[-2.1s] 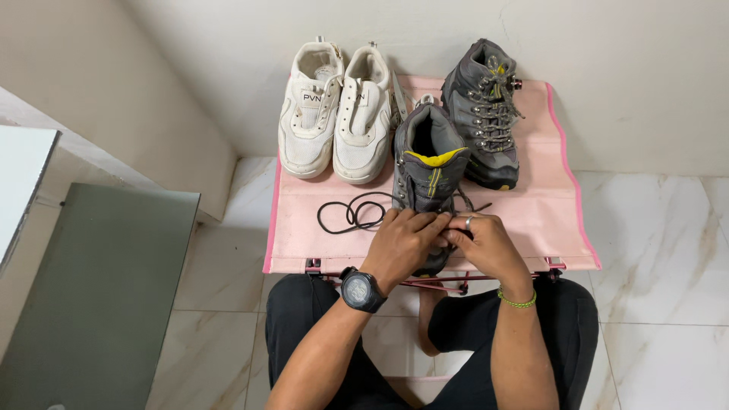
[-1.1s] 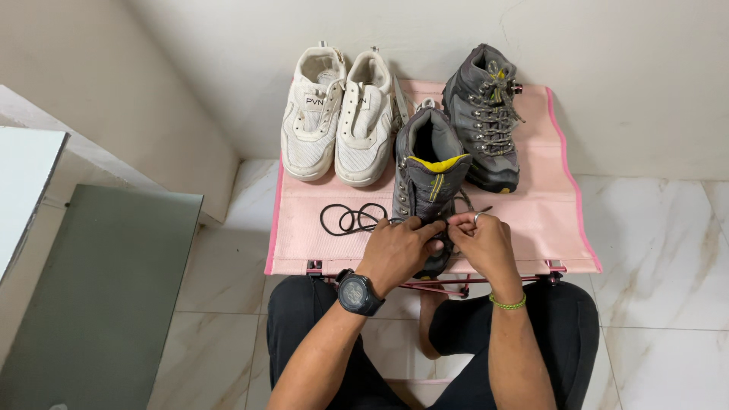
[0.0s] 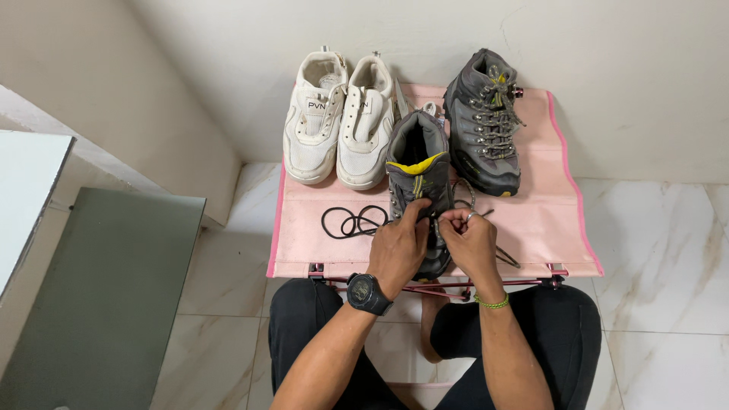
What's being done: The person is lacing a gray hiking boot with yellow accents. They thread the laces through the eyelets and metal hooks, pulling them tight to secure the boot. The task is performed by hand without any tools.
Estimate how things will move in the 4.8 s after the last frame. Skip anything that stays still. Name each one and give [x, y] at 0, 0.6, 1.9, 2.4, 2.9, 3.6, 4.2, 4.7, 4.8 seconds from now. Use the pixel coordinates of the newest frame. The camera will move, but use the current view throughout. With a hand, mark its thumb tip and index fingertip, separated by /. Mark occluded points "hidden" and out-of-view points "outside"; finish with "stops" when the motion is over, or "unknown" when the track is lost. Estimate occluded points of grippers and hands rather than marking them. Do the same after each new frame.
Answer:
left hand: [425, 222]/[430, 203] [426, 223]/[431, 203] [432, 245]/[434, 205] [429, 244]/[429, 198] [430, 218]/[431, 207] [411, 200]/[412, 192] [435, 225]/[435, 207] [423, 220]/[420, 211] [422, 219]/[419, 210]
right hand: [442, 223]/[442, 219] [442, 221]/[442, 215] [446, 208]/[445, 209] [443, 211]/[444, 212] [435, 204]/[443, 207] [437, 208]/[448, 198] [437, 214]/[439, 214] [441, 198]/[439, 206] [445, 200]/[443, 207]

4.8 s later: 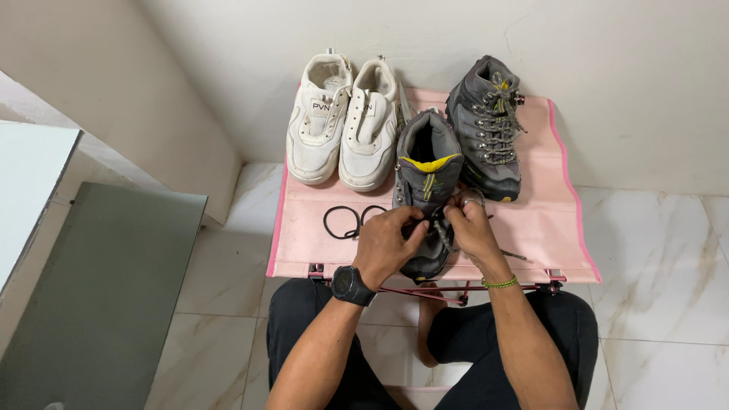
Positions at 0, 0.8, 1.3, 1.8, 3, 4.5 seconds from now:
left hand: [424, 223]/[421, 215] [408, 216]/[394, 248] [401, 210]/[376, 200] [391, 198]/[392, 197] [401, 218]/[385, 221] [421, 235]/[405, 222]
right hand: [447, 205]/[444, 213] [442, 209]/[443, 209] [462, 199]/[461, 203] [440, 206]/[445, 204] [436, 210]/[451, 197] [432, 214]/[439, 215]

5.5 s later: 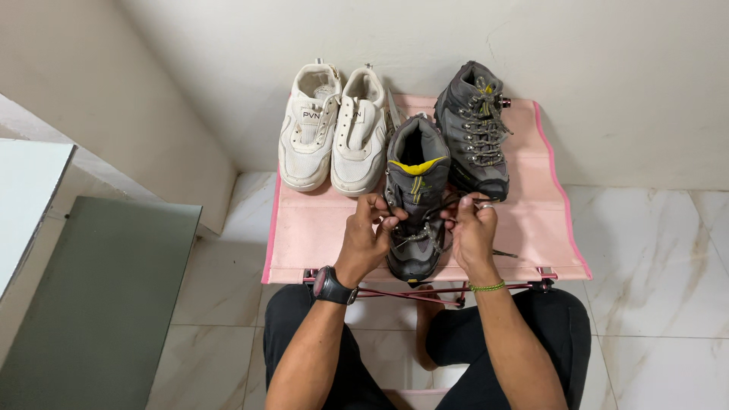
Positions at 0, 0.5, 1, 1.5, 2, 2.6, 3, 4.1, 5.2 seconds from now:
black and gray shoelace: [431, 214] [436, 207] [437, 212] [450, 206] [463, 203] [463, 209] [468, 210] [439, 223] [447, 222]
left hand: [396, 218]/[385, 209] [398, 220]/[388, 210] [398, 220]/[390, 209] [406, 231]/[402, 223] [407, 249]/[401, 228] [399, 241]/[391, 227] [404, 240]/[394, 226] [403, 234]/[395, 225] [401, 219]/[403, 208]
right hand: [466, 197]/[466, 195] [426, 213]/[436, 216] [456, 196]/[457, 198] [433, 204]/[437, 209] [451, 204]/[452, 207] [451, 208]/[449, 209] [459, 202]/[454, 207] [430, 250]/[440, 223] [461, 229]/[462, 209]

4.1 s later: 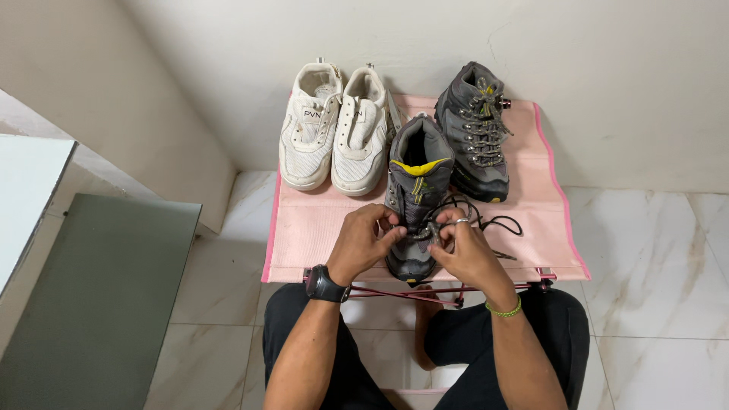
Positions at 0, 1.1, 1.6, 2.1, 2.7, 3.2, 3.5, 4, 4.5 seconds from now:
black and gray shoelace: [440, 222] [447, 221] [436, 211] [430, 204] [421, 222] [418, 206] [417, 222] stops
left hand: [404, 232]/[395, 223] [402, 217]/[404, 207] [390, 203]/[397, 199] [381, 204]/[379, 196] [423, 225]/[418, 199] [385, 201]/[370, 177] [410, 224]/[414, 216] [412, 227]/[418, 216] [424, 233]/[423, 210]
right hand: [430, 249]/[440, 222] [461, 228]/[463, 208] [455, 218]/[457, 207] [456, 217]/[457, 205] [432, 224]/[432, 218] [448, 213]/[449, 205] [422, 227]/[424, 218] [420, 225]/[420, 218] [417, 223]/[415, 219]

